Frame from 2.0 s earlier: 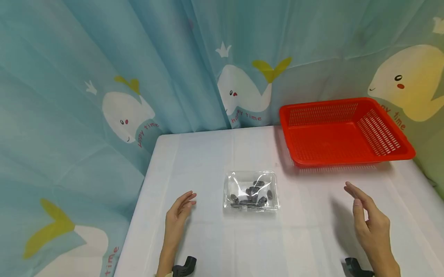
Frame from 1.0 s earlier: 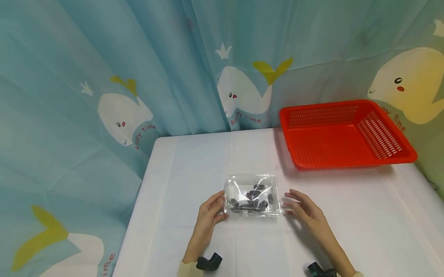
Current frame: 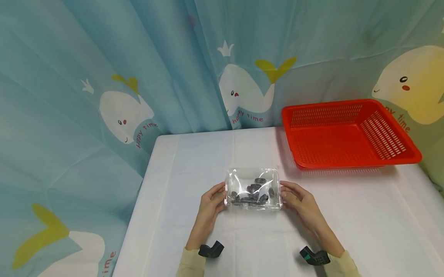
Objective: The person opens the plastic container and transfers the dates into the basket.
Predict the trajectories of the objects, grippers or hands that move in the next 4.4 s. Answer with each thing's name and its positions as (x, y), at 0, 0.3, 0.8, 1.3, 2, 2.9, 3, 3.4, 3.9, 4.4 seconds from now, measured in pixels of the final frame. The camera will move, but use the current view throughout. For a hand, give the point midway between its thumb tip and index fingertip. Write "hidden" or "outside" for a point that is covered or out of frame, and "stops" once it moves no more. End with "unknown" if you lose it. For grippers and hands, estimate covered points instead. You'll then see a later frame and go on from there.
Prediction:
clear plastic clamshell container: (253, 189) (250, 181) (246, 172) (245, 169) stops
left hand: (226, 188) (224, 181) (221, 172) (220, 171) (236, 177) (266, 184) stops
right hand: (281, 190) (278, 181) (273, 172) (271, 168) (271, 174) (270, 178) stops

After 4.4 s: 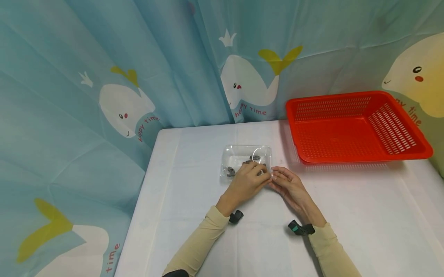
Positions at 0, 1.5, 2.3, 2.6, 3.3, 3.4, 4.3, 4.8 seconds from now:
left hand: (271, 181) (269, 173) (270, 175) (269, 175) (262, 177) (257, 177) (225, 175) (222, 176)

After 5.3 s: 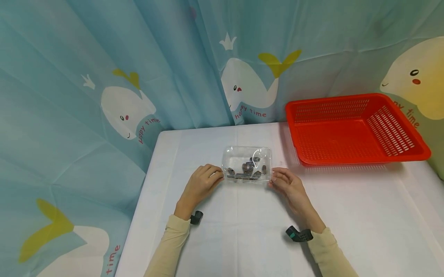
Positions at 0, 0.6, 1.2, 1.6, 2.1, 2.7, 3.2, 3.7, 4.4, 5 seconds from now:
right hand: (272, 176) (272, 176) (272, 175) (269, 178) (260, 178) (235, 179) (226, 178) (226, 178) (224, 176) (224, 174)

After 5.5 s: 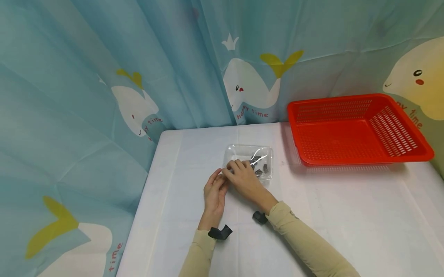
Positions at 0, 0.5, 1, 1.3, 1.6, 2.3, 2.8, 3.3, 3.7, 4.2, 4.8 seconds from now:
clear plastic clamshell container: (248, 163) (248, 162) (249, 162) (249, 161) (249, 161) (248, 157) (249, 155) (248, 154) (249, 154) (249, 154) (249, 158)
right hand: (225, 173) (225, 167) (228, 161) (229, 152) (229, 144) (249, 125) (265, 116) (271, 124) (273, 129) (273, 135) (272, 140)

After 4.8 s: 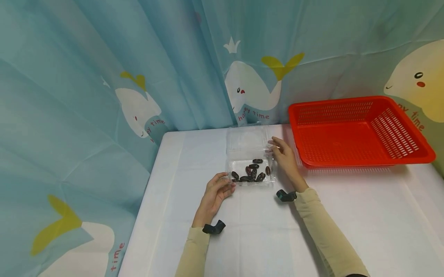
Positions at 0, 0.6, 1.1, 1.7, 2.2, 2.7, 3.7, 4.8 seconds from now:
right hand: (273, 142) (273, 143) (275, 146) (272, 146) (256, 154) (252, 160) (252, 165) (252, 168)

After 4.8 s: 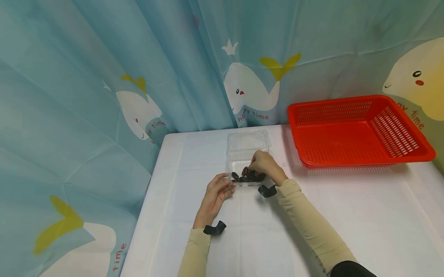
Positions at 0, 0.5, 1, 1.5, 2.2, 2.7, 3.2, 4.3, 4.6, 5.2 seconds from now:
dark brown date: (251, 172) (251, 171) (250, 167) (253, 157) (272, 131) (288, 115) (296, 112) (309, 133) stops
right hand: (252, 169) (251, 168) (249, 164) (253, 154) (271, 128) (289, 112) (300, 109) (310, 131) (309, 132) (308, 134)

